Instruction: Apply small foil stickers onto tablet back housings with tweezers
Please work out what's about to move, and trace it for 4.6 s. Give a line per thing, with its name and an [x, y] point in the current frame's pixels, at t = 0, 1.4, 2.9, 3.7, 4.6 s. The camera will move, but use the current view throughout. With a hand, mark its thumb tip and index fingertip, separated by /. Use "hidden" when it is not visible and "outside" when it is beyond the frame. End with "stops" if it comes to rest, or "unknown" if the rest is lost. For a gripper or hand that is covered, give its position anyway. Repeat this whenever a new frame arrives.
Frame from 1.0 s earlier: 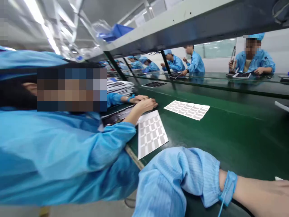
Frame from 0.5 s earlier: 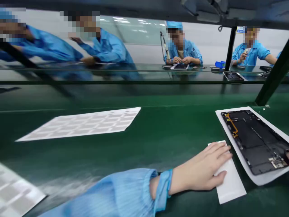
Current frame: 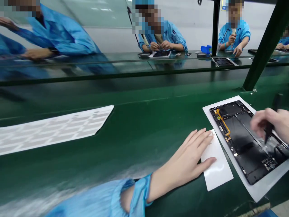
black tweezers: hidden [212, 120] [284, 170] [282, 168] [275, 164]
left hand: [214, 160]/[214, 137] [213, 164]/[221, 144] [243, 184]/[248, 183] [240, 183]/[248, 180] [238, 186]/[247, 185]

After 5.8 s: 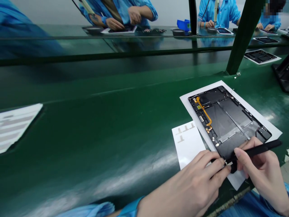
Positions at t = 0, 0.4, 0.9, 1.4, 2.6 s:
black tweezers: [256, 151] [259, 152] [257, 153] [265, 165] [265, 148]
left hand: [223, 182]/[230, 176] [218, 177]/[229, 171] [211, 171]/[226, 165] [213, 171]/[226, 165] [219, 177]/[229, 168]
right hand: [234, 148]/[237, 163] [238, 148]/[242, 165] [236, 151]/[243, 168] [236, 162]/[239, 169] [245, 151]/[245, 159]

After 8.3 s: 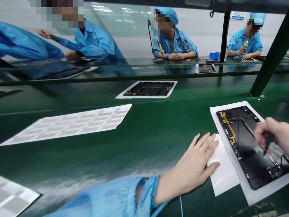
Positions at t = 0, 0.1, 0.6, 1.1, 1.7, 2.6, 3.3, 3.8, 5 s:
black tweezers: hidden [238, 135] [217, 130] [217, 129] [216, 129] [215, 129] outside outside [288, 180]
small T-shaped foil sticker: hidden hidden hidden hidden hidden [210, 150] [252, 173] stops
left hand: [218, 164]/[219, 141] [220, 165]/[218, 137] [219, 160]/[215, 133] [219, 162]/[216, 132] [219, 163]/[216, 132] [220, 163]/[216, 134] [247, 188]/[250, 189] [243, 186]/[250, 188] [245, 184]/[251, 182]

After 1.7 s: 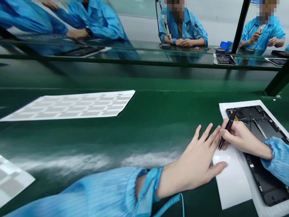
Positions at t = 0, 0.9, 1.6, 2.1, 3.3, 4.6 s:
black tweezers: [227, 130] [227, 130] outside outside outside outside
small T-shaped foil sticker: hidden [221, 153] [268, 185] [265, 186] [267, 185] [264, 184]
left hand: [226, 165]/[224, 132] [228, 165]/[224, 133] [262, 204]/[263, 202] [257, 200]/[262, 201] [260, 199]/[264, 195] [265, 199]/[268, 195]
right hand: [220, 133]/[223, 138] [214, 130]/[223, 135] outside [286, 183]/[288, 205] outside [280, 180]/[283, 197]

